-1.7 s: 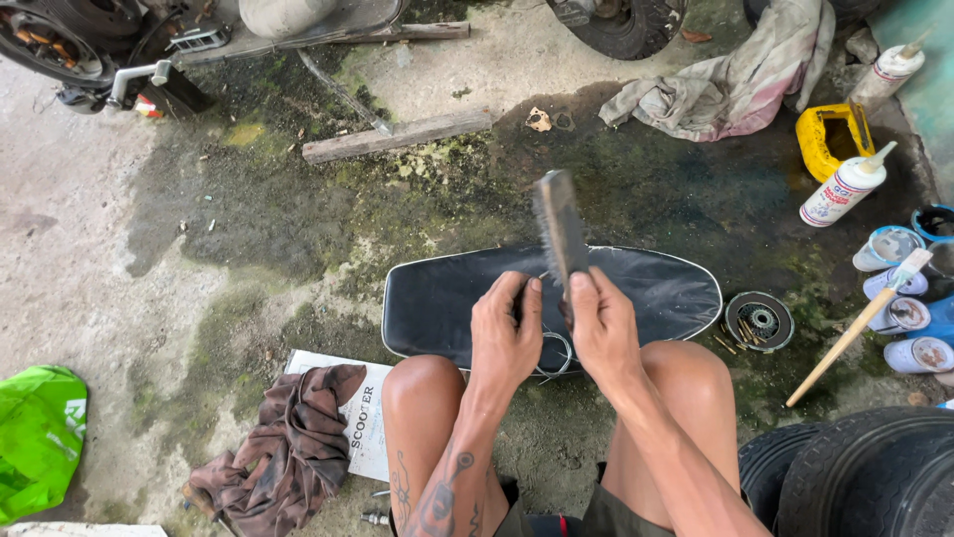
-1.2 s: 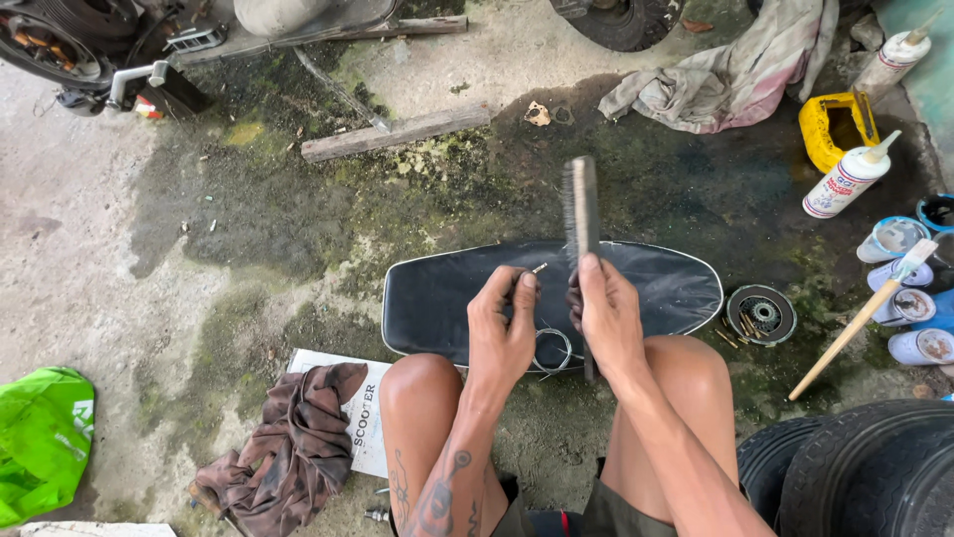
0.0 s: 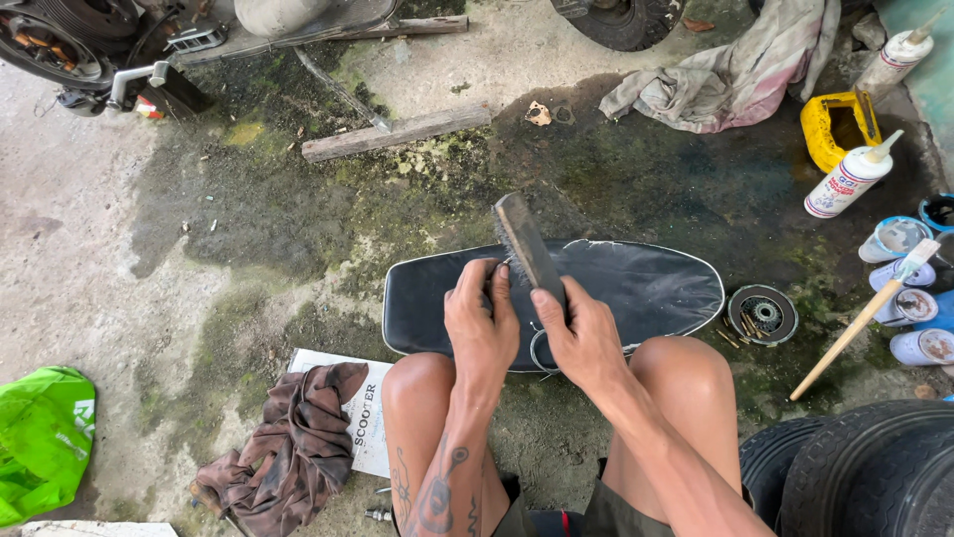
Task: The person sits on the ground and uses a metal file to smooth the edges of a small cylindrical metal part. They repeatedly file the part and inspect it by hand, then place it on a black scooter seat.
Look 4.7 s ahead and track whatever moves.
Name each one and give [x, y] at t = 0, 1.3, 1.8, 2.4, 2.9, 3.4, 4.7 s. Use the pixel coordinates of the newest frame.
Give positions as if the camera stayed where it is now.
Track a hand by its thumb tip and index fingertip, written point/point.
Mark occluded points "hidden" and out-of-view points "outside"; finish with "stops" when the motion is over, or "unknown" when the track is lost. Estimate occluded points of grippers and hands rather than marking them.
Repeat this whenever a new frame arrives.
wooden wire brush: [549, 283] [596, 261] [586, 259] [569, 263] [592, 260] [597, 260] [589, 263]
small cylindrical brass part: [502, 264] [551, 277] [540, 267] [533, 267] [547, 274] stops
left hand: [503, 270]/[507, 270] [549, 281]/[553, 282] [531, 273]/[541, 281] [526, 272]/[537, 281] [538, 279]/[548, 278] [549, 281]/[558, 280] [538, 275]/[544, 269]
right hand: [540, 292]/[545, 313] [565, 273]/[564, 275] [577, 273]/[558, 280] [562, 274]/[556, 295] [561, 274]/[564, 286] [565, 271]/[565, 273] [558, 275]/[560, 277]

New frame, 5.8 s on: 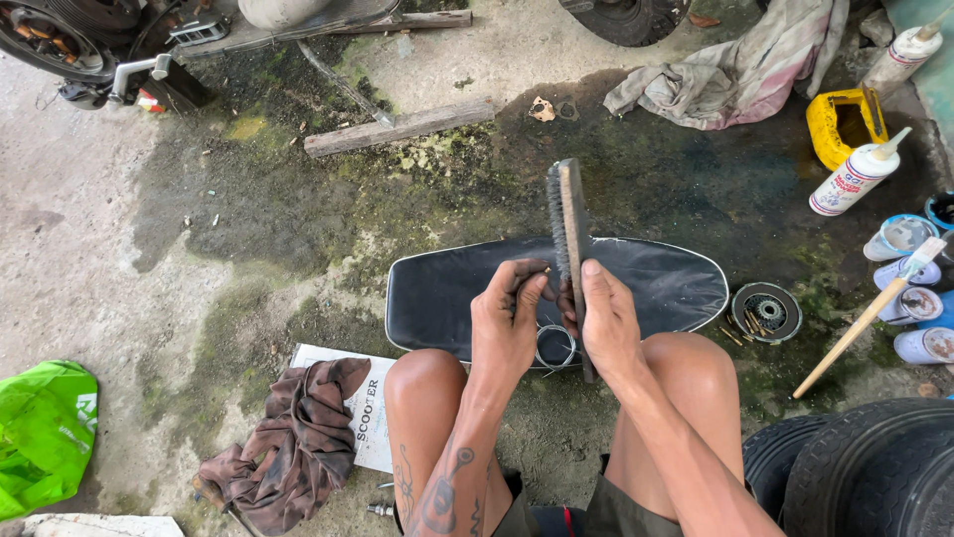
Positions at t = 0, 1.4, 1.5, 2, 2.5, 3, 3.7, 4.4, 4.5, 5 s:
left hand: [540, 274]/[548, 266] [551, 278]/[558, 276] [552, 278]/[557, 277] [550, 280]/[551, 284] [550, 279]/[554, 287] [546, 276]/[555, 278] [535, 274]/[546, 275] [535, 277]/[542, 288] stops
right hand: [594, 263]/[561, 290] [593, 262]/[565, 293] [593, 261]/[565, 292] [588, 264]/[564, 295] [585, 264]/[565, 301] [595, 260]/[567, 293] [581, 262]/[558, 295] stops

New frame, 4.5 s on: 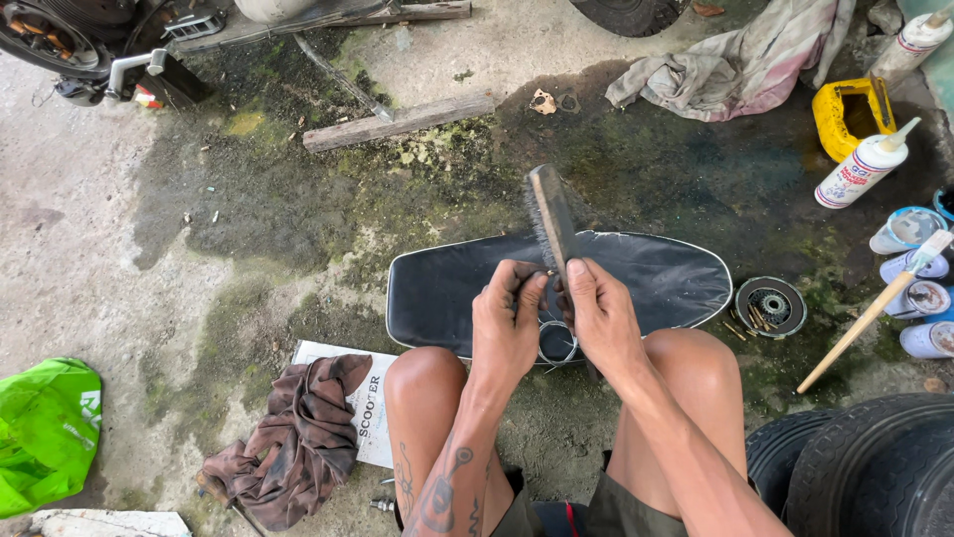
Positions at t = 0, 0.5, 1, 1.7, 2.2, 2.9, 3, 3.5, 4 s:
wooden wire brush: [566, 261] [566, 262] [569, 258] [563, 264] [563, 264] [571, 260] [594, 253] [577, 264] [584, 263]
left hand: [541, 275]/[545, 286] [542, 275]/[546, 286] [541, 276]/[547, 276] [530, 271]/[537, 289] [530, 267]/[537, 308] [534, 272]/[539, 278] [537, 271]/[540, 277] [534, 269]/[538, 303] [540, 268]/[545, 288]
right hand: [578, 261]/[558, 294] [578, 260]/[561, 293] [584, 258]/[563, 290] [572, 263]/[551, 297] [575, 263]/[551, 297] [583, 260]/[556, 289] [598, 253]/[569, 277] [550, 280]/[551, 292] [555, 277]/[556, 285]

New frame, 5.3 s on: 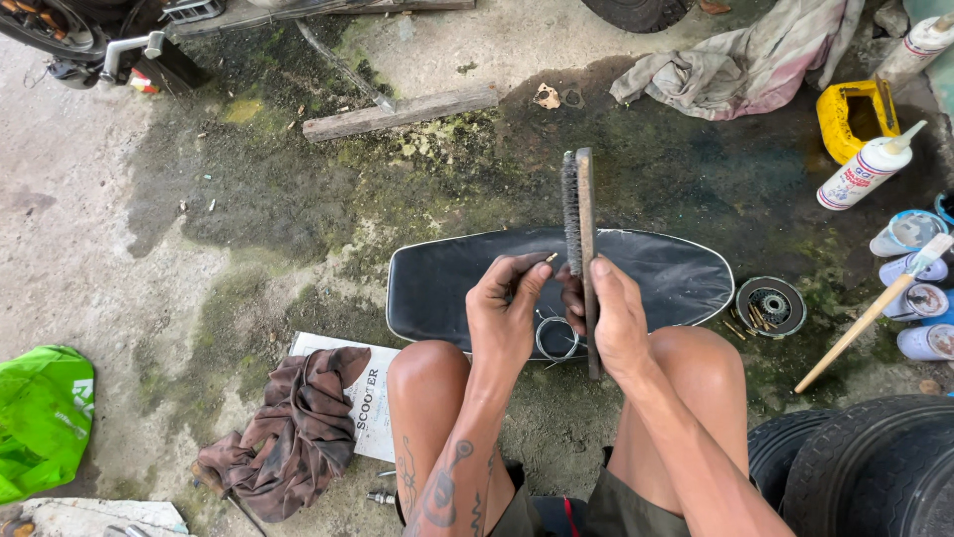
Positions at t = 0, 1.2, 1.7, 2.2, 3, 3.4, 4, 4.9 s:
wooden wire brush: [587, 260] [573, 258] [554, 261] [553, 261] [594, 262] [588, 257] [582, 254] [621, 238]
small cylindrical brass part: [549, 258] [549, 262] [526, 256] [523, 257] [533, 255] [549, 261] [541, 257] [557, 266]
left hand: [545, 262]/[548, 255] [546, 266]/[544, 264] [526, 261]/[525, 264] [517, 261]/[518, 262] [532, 258]/[524, 250] [544, 264]/[539, 256] [525, 259]/[521, 245] [553, 273]/[554, 256]
right hand: [593, 263]/[559, 276] [571, 264]/[556, 284] [555, 274]/[548, 301] [547, 277]/[543, 302] [611, 249]/[578, 285] [596, 260]/[571, 293] [580, 255]/[568, 288] [574, 264]/[587, 252]

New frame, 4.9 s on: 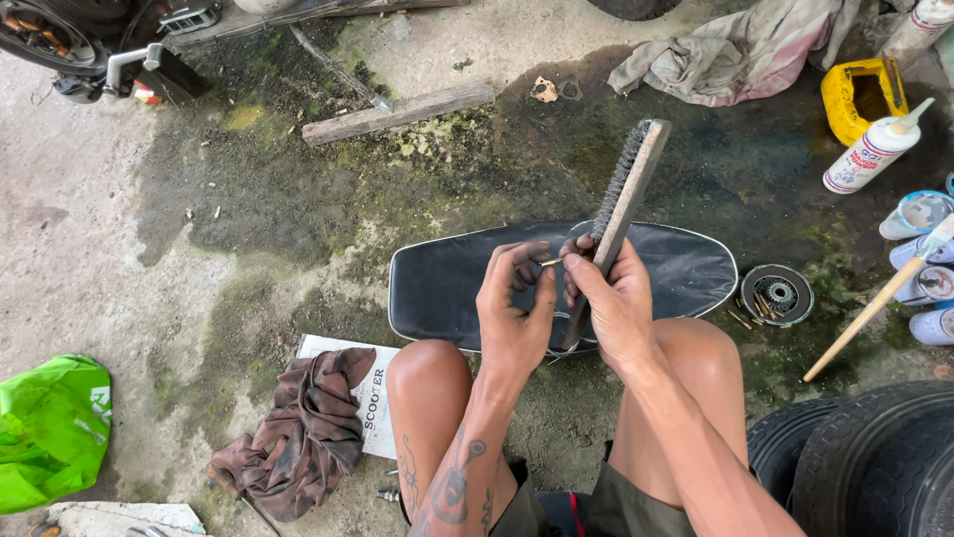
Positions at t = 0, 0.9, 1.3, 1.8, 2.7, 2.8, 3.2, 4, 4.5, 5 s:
wooden wire brush: [614, 231] [602, 239] [582, 246] [575, 247] [572, 248] [572, 248] [572, 249] [566, 250] stops
small cylindrical brass part: [550, 261] [548, 256] [544, 252] [540, 252] [537, 252] [538, 252] [542, 252] [537, 253] stops
left hand: [545, 269]/[546, 251] [543, 261]/[544, 253] [537, 261]/[534, 255] [534, 262]/[528, 259] [533, 259]/[529, 256] [534, 259]/[531, 256] [536, 260]/[534, 258] [534, 260]/[533, 255] [530, 260]/[529, 252] [525, 259]/[524, 251]
right hand: [568, 258]/[581, 246] [564, 264]/[570, 252] [571, 258]/[562, 269] [561, 261]/[558, 278] [560, 262]/[554, 284] [560, 262]/[554, 283] [561, 260]/[553, 280] [556, 266]/[550, 284] [545, 275]/[549, 280] [547, 271]/[551, 278]

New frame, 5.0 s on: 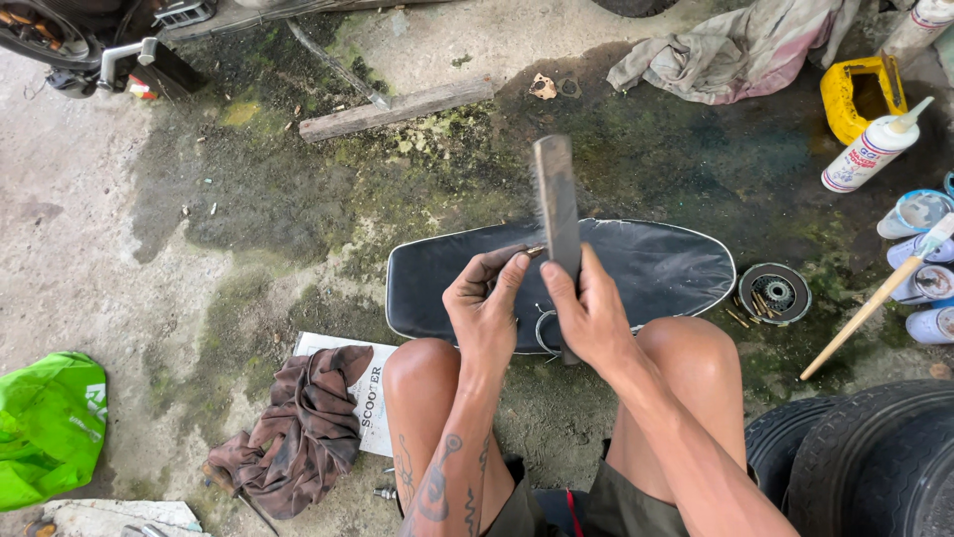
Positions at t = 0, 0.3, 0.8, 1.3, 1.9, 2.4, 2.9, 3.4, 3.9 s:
wooden wire brush: [563, 248] [583, 245] [571, 249] stops
right hand: [548, 269]/[551, 276] [575, 255]/[564, 274] [562, 262]/[554, 283] [556, 266]/[548, 287] stops

